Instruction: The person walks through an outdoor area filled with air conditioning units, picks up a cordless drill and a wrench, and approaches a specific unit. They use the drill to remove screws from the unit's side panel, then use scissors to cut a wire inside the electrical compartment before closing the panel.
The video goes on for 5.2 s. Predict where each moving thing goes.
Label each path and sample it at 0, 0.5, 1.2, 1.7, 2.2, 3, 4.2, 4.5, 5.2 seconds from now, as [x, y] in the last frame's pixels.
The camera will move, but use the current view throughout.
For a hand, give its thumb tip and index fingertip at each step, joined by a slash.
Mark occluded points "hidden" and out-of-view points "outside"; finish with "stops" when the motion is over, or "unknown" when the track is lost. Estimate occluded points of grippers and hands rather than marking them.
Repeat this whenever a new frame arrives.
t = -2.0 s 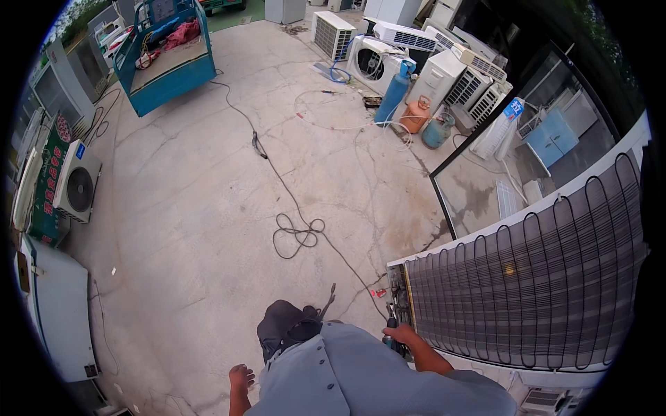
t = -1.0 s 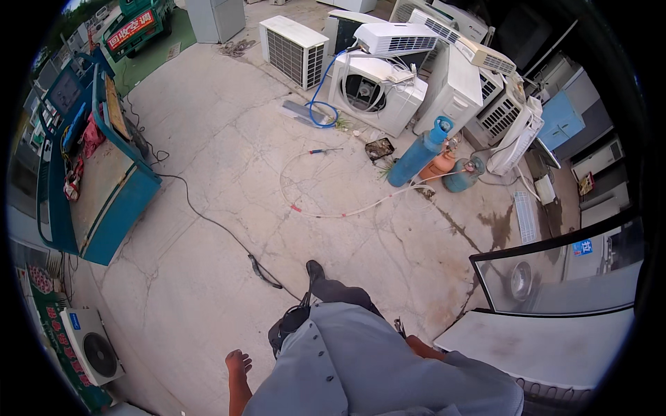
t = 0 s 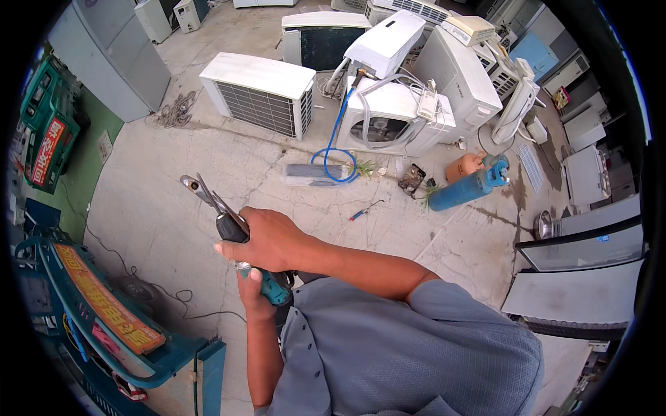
teal cordless drill: [260, 275] [136, 179] [129, 97] [133, 73] [135, 55] [175, 14] [216, 23] [205, 25] [226, 26]
silver adjustable wrench: [216, 206] [121, 133] [149, 67] [151, 50] [182, 71] [203, 81] [225, 69] stops
black-handled scissors: hidden hidden [140, 99] hidden hidden [183, 11] [212, 25] [202, 28] [221, 34]
left hand: [249, 272]/[254, 242] [122, 175]/[141, 166] [127, 86]/[141, 87] [134, 63]/[143, 66] [136, 48]/[142, 50] [181, 6]/[185, 10] [224, 24]/[218, 29] [212, 27]/[206, 31] [231, 29]/[227, 33]
right hand: [221, 251]/[252, 235] [115, 149]/[138, 152] [142, 69]/[152, 80] [146, 55]/[155, 60] [178, 68]/[182, 75] [202, 78]/[200, 85] [216, 68]/[214, 73] [202, 43]/[202, 48] [220, 33]/[220, 36]

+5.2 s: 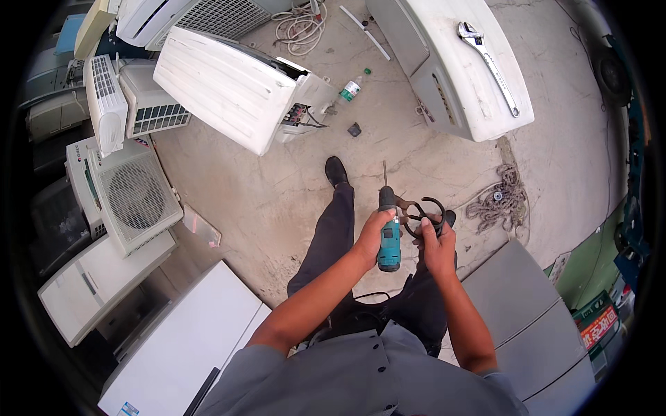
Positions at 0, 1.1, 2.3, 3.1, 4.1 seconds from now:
teal cordless drill: [389, 237] [373, 139] [349, 154] [313, 151] [298, 151]
black-handled scissors: [420, 215] hidden hidden [403, 144] [403, 144]
white air conditioner top cover: [222, 88] [222, 88] [221, 101] [234, 79] [230, 88]
left hand: [389, 209]/[399, 213] [357, 123]/[362, 137] [229, 136]/[229, 129] [255, 123]/[235, 116] [253, 122]/[227, 112]
right hand: [423, 219]/[421, 218] [360, 148]/[360, 142] [340, 168]/[336, 156] [314, 167]/[314, 161] [304, 163]/[305, 155]

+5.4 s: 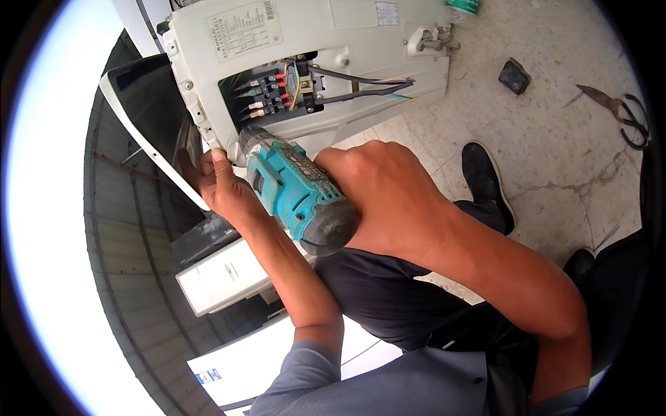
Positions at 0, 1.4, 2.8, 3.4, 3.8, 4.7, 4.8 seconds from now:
teal cordless drill: [295, 191] [309, 186] [312, 180] [356, 132] [349, 133] [367, 108] [371, 106]
white air conditioner top cover: [151, 123] [152, 127] [164, 133] [186, 108] [185, 109] [178, 128] [177, 132]
left hand: [217, 150]/[187, 146] [219, 152]/[195, 143] [224, 148]/[202, 139] [254, 132]/[246, 131] [247, 132]/[240, 131] [220, 153]/[224, 141] [218, 154]/[224, 142]
right hand: [327, 214]/[340, 187] [343, 205]/[349, 175] [333, 205]/[350, 179] [352, 178]/[362, 161] [355, 177]/[359, 164] [377, 154]/[378, 142] [382, 153]/[382, 141]

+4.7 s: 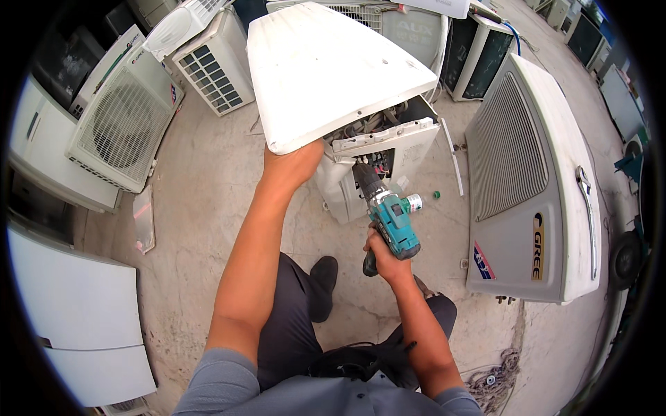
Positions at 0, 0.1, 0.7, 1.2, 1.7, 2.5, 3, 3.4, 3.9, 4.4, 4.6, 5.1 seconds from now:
teal cordless drill: [390, 218] [389, 219] [379, 274] [439, 253] [450, 217] [419, 201] [391, 236] [365, 248] [373, 234] [411, 223] [396, 233] [314, 264]
white air conditioner top cover: [328, 71] [327, 71] [318, 89] [322, 94] [320, 97] [330, 101] [329, 93] [324, 86] [334, 72] [329, 77] stops
left hand: [311, 121]/[316, 120] [313, 122]/[320, 124] [322, 134]/[328, 124] [332, 126]/[321, 106] [330, 125]/[317, 103] [324, 135]/[316, 115] [318, 127]/[311, 107] [310, 126]/[307, 108] [335, 141]/[333, 133] [329, 150]/[336, 138] [330, 147]/[338, 139] [339, 158]/[345, 150]
right hand: [371, 234]/[370, 229] [370, 235]/[369, 230] [380, 291]/[388, 280] [427, 266]/[423, 261] [444, 235]/[430, 230] [407, 222]/[404, 215] [374, 257]/[378, 249] [346, 274]/[358, 262] [358, 262]/[371, 250] [391, 254]/[386, 229] [369, 265]/[368, 249] [307, 289]/[334, 263]

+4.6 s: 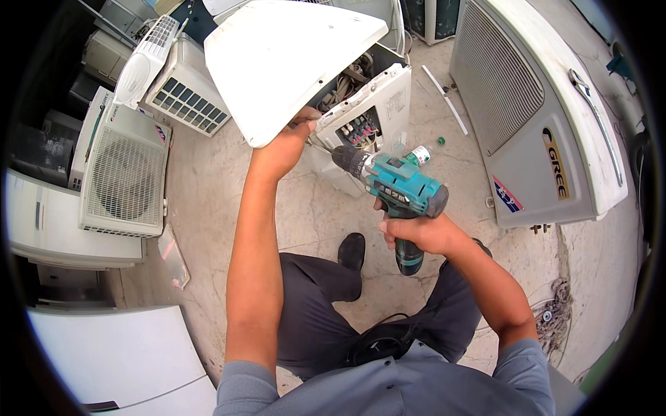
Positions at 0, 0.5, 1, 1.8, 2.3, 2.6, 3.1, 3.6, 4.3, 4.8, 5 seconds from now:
teal cordless drill: [400, 187] [334, 243] [314, 239] [319, 243] [324, 242] [331, 241] [440, 192] [412, 237] [416, 219] stops
white air conditioner top cover: [284, 62] [279, 61] [274, 68] [285, 59] [287, 54] [286, 57] [290, 66] [297, 64] [299, 61] [296, 70] [298, 69]
left hand: [310, 126]/[315, 115] [321, 133]/[325, 123] [294, 116]/[293, 101] [304, 118]/[301, 104] [307, 118]/[301, 104] [312, 117]/[305, 102] [307, 106]/[303, 89] [312, 104]/[308, 87] [310, 101]/[307, 86] [310, 97]/[302, 79] [315, 98]/[310, 82]
right hand: [383, 228]/[378, 212] [333, 271]/[351, 237] [307, 267]/[330, 244] [313, 265]/[340, 241] [323, 264]/[345, 239] [330, 263]/[350, 237] [426, 233]/[412, 207] [421, 251]/[426, 240] [320, 111]/[333, 81] [322, 104]/[320, 80] [326, 93]/[327, 68]

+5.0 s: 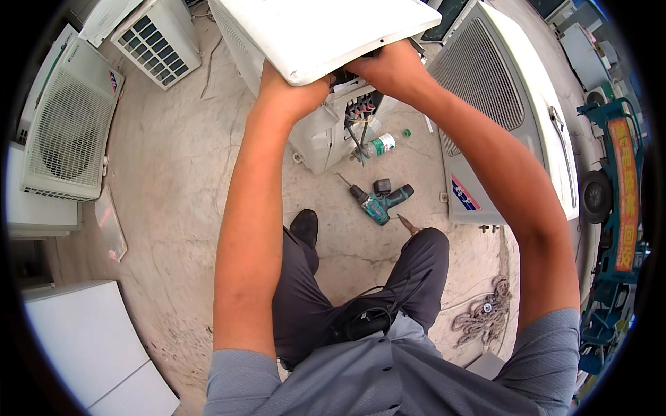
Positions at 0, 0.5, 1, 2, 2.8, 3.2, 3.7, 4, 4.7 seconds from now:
white air conditioner top cover: [317, 29] [316, 37] [310, 38] [310, 17] [295, 39] [291, 28] [310, 15] [317, 15] [308, 5]
left hand: [327, 63]/[324, 46] [318, 73]/[321, 51] [336, 60]/[332, 45] [311, 64]/[302, 54] [319, 65]/[306, 42] [300, 56]/[296, 35] [324, 66]/[322, 49] [332, 73]/[334, 53] [322, 71]/[324, 48]
right hand: [343, 62]/[348, 38] [352, 70]/[369, 46] [368, 57]/[377, 55] [363, 58]/[360, 49] [363, 62]/[373, 58] [357, 60]/[370, 57] [360, 60]/[374, 59] [361, 61]/[373, 59] [439, 183]/[444, 181]

